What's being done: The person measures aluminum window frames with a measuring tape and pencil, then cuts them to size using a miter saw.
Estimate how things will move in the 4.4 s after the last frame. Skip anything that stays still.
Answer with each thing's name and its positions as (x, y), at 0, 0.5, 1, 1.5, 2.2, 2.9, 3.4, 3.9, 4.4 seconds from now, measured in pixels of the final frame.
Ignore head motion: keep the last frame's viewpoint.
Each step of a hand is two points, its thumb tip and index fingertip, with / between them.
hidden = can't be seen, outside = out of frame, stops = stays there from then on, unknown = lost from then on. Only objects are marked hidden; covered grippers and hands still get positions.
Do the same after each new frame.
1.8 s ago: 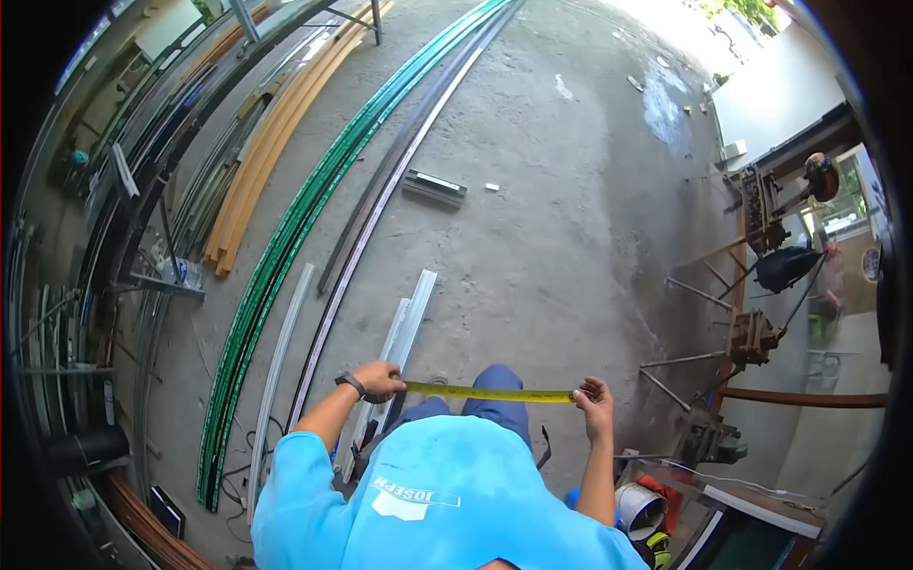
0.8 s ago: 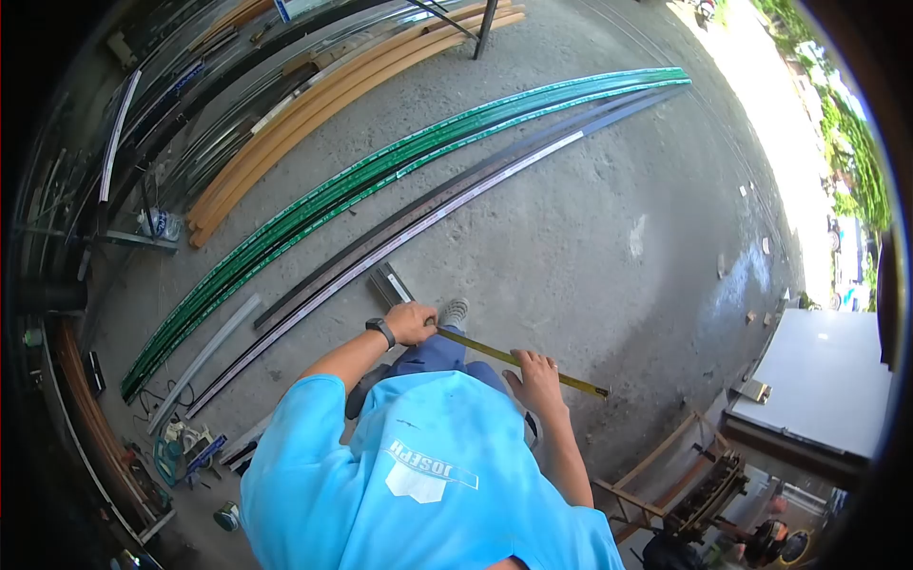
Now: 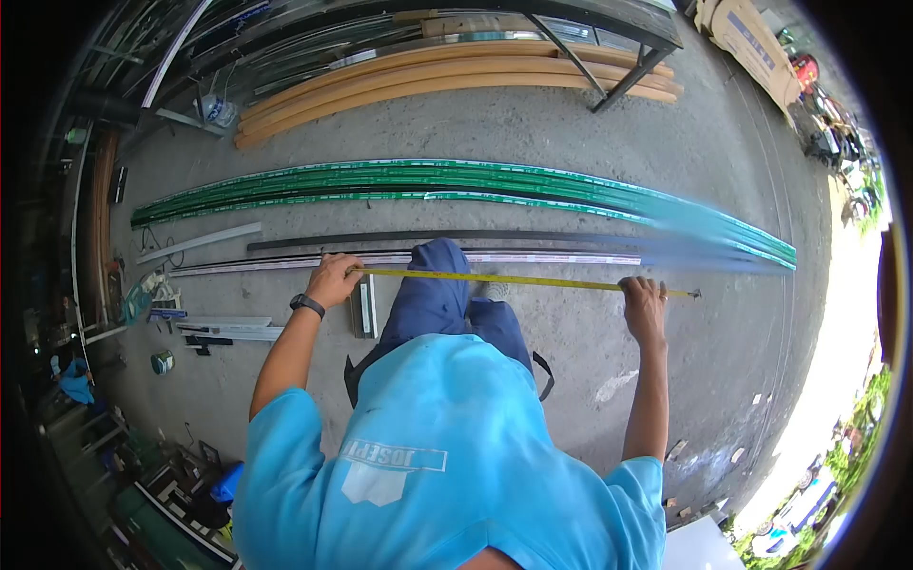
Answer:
yellow tape measure: (352, 271) (331, 189) (229, 54) (383, 10) outside outside outside outside outside
left hand: (359, 274)/(360, 269) (342, 202)/(341, 196) (230, 124)/(228, 112) outside outside outside outside outside outside
right hand: (631, 290)/(625, 284) (639, 89)/(634, 87) outside outside outside outside outside outside (554, 1)/outside

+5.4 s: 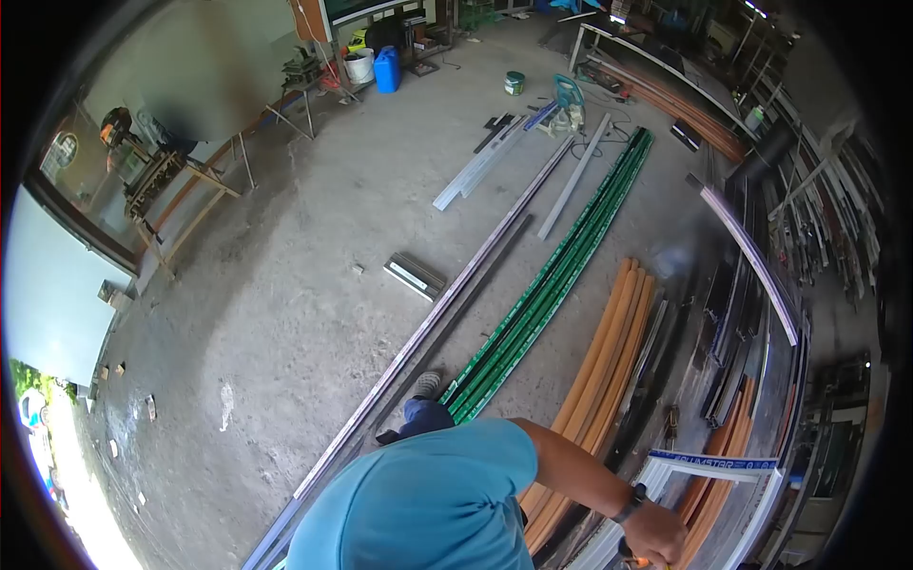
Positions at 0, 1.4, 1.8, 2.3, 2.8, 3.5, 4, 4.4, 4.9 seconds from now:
yellow tape measure: (636, 553) (369, 137) (369, 108) (459, 36) (531, 30) (541, 56) (543, 85) (543, 80) (543, 69)
left hand: (656, 569)/(655, 558) (378, 130)/(377, 135) (371, 111)/(367, 111) (465, 34)/(464, 37) (532, 28)/(536, 30) (546, 67)/(546, 67) (543, 97)/(542, 96) stops
right hand: (569, 522)/(575, 522) (452, 105)/(454, 102) (416, 27)/(415, 28) (476, 24)/(482, 28) (531, 27)/(534, 35) (543, 55)/(543, 60) (542, 81)/(545, 88) (541, 77)/(546, 83) (540, 67)/(546, 72)

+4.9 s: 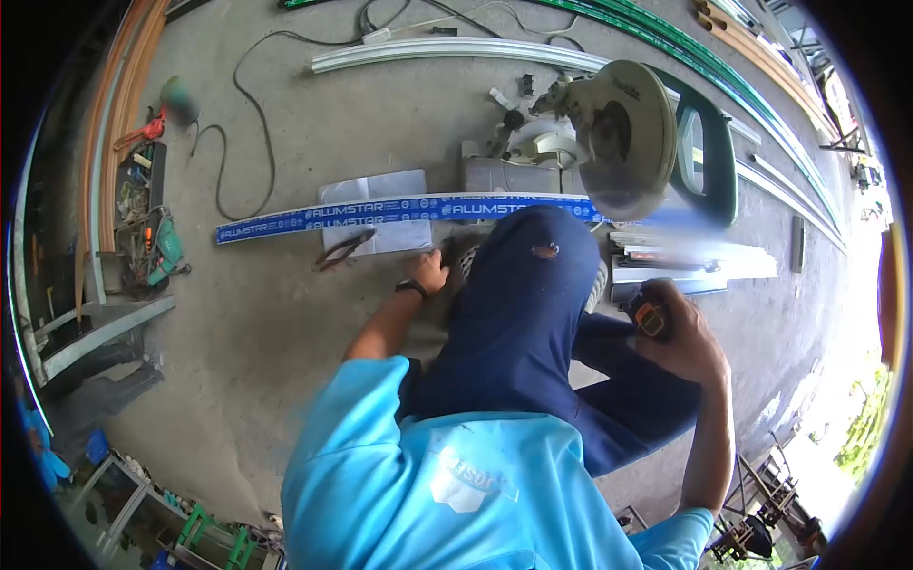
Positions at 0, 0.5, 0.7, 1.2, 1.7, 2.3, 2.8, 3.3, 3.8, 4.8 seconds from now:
yellow tape measure: (649, 316) (666, 355) (670, 353) (612, 286) (512, 224) (514, 225) (589, 240) (552, 204) (548, 195) (561, 204)
aluminum profile with blue film: (478, 208) (523, 203) (517, 203) (499, 197) (456, 202) (451, 199) (465, 200) (460, 185) (489, 183) (516, 190)
dark marking pencil: (437, 248) (454, 224) (462, 214) (484, 185) (372, 204) (260, 235) (264, 223) (314, 223) (403, 159) hidden
left hand: (443, 266)/(435, 254) (421, 248)/(416, 209) (377, 227)/(375, 192) (483, 212)/(476, 185) (518, 250)/(516, 224) (267, 230)/(267, 234) (276, 221)/(272, 223) (317, 226)/(314, 223) (418, 203)/(413, 164) (483, 209)/(489, 180)
right hand: (638, 343)/(650, 291) (653, 379)/(669, 329) (660, 377)/(676, 326) (603, 309)/(611, 263) (565, 261)/(561, 229) (592, 259)/(584, 233) (597, 255)/(593, 241) (551, 210)/(544, 201) (553, 210)/(537, 189) (565, 217)/(543, 194)

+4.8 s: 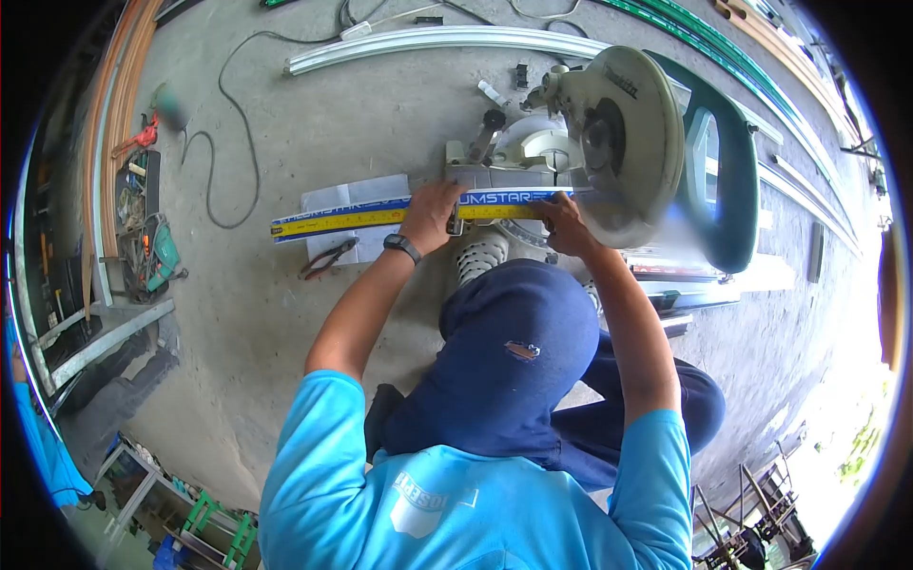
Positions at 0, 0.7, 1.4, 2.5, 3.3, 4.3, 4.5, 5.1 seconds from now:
yellow tape measure: (551, 215) (526, 213) (520, 212) stops
aluminum profile with blue film: (499, 199) (472, 206) (469, 201) (486, 210) stops
dark marking pencil: hidden (413, 207) (417, 211) (464, 213) (434, 183) (450, 181) stops
left hand: (462, 221)/(467, 190) (437, 216)/(427, 189) (424, 215)/(429, 187) (468, 223)/(464, 189) (453, 195)/(451, 200) (465, 196)/(460, 198) (465, 194)/(460, 203) (464, 193)/(460, 195)
right hand: (556, 230)/(530, 204) (532, 222)/(509, 200) (526, 219)/(505, 197) (531, 229)/(503, 204) stops

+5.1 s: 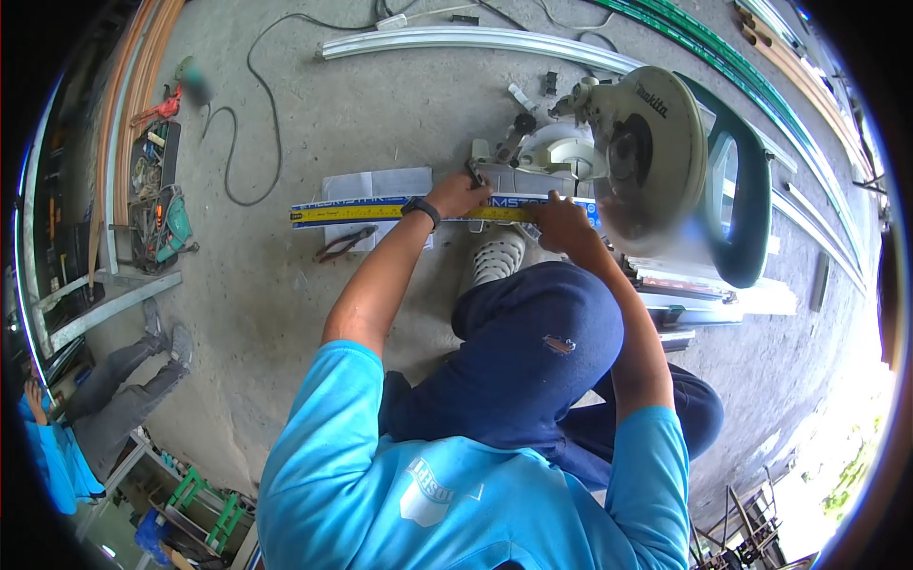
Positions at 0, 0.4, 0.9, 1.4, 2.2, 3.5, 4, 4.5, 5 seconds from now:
dark marking pencil: (474, 175) (477, 175) (473, 176) (476, 176) (477, 175) (478, 181) (454, 172) (441, 180) (442, 180)
left hand: (489, 191)/(484, 193) (490, 191)/(489, 189) (490, 192)/(487, 192) (487, 192)/(482, 190) (491, 191)/(486, 191) (494, 195)/(488, 194) (472, 189)/(467, 191) (458, 194)/(454, 192) (459, 193)/(456, 192)

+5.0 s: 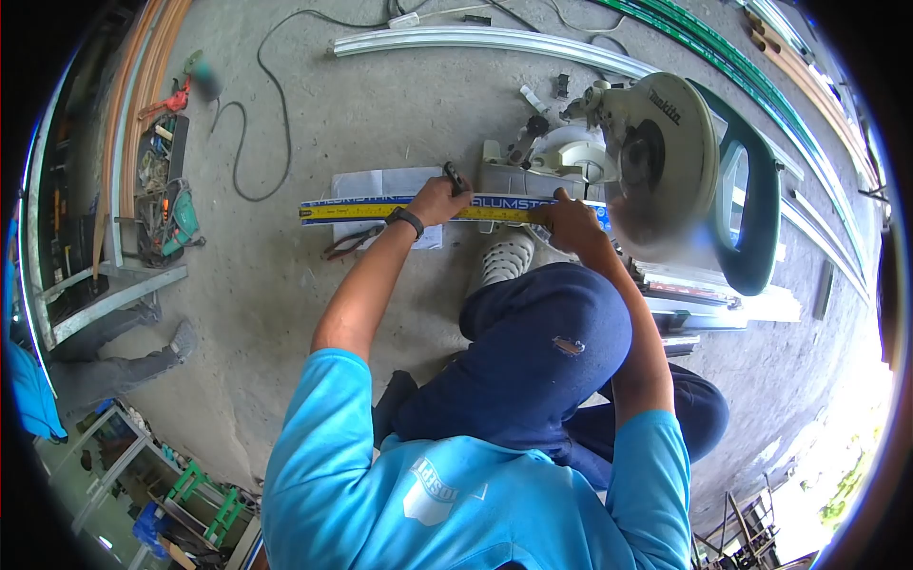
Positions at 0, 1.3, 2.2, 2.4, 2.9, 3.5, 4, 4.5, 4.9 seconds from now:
yellow tape measure: (544, 219) (543, 220) (545, 220) (544, 220) (545, 222) (487, 273) hidden hidden hidden
aluminum profile with blue film: (515, 205) (515, 205) (515, 205) (515, 205) (515, 205) (519, 211) (582, 197) (594, 199) (591, 196)
dark marking pencil: (454, 180) (454, 178) (454, 177) (455, 175) (412, 185) (387, 212) (461, 178) (483, 181) hidden
miter saw with teal handle: (663, 162) (663, 162) (663, 162) (663, 162) (663, 162) (663, 162) (663, 162) (659, 176) (639, 191)
left hand: (471, 194)/(467, 192) (470, 194)/(467, 192) (470, 193)/(467, 194) (469, 193)/(466, 193) (431, 177)/(430, 174) (408, 221)/(396, 185) (487, 202)/(464, 164) (505, 202)/(481, 158) (506, 201)/(480, 158)
right hand: (557, 227)/(532, 214) (554, 232)/(538, 216) (555, 230)/(536, 213) (556, 230)/(533, 214) (553, 227)/(536, 216) (530, 281)/(527, 253) (606, 334)/(603, 303) (770, 183)/(745, 183) (725, 266)/(682, 257)

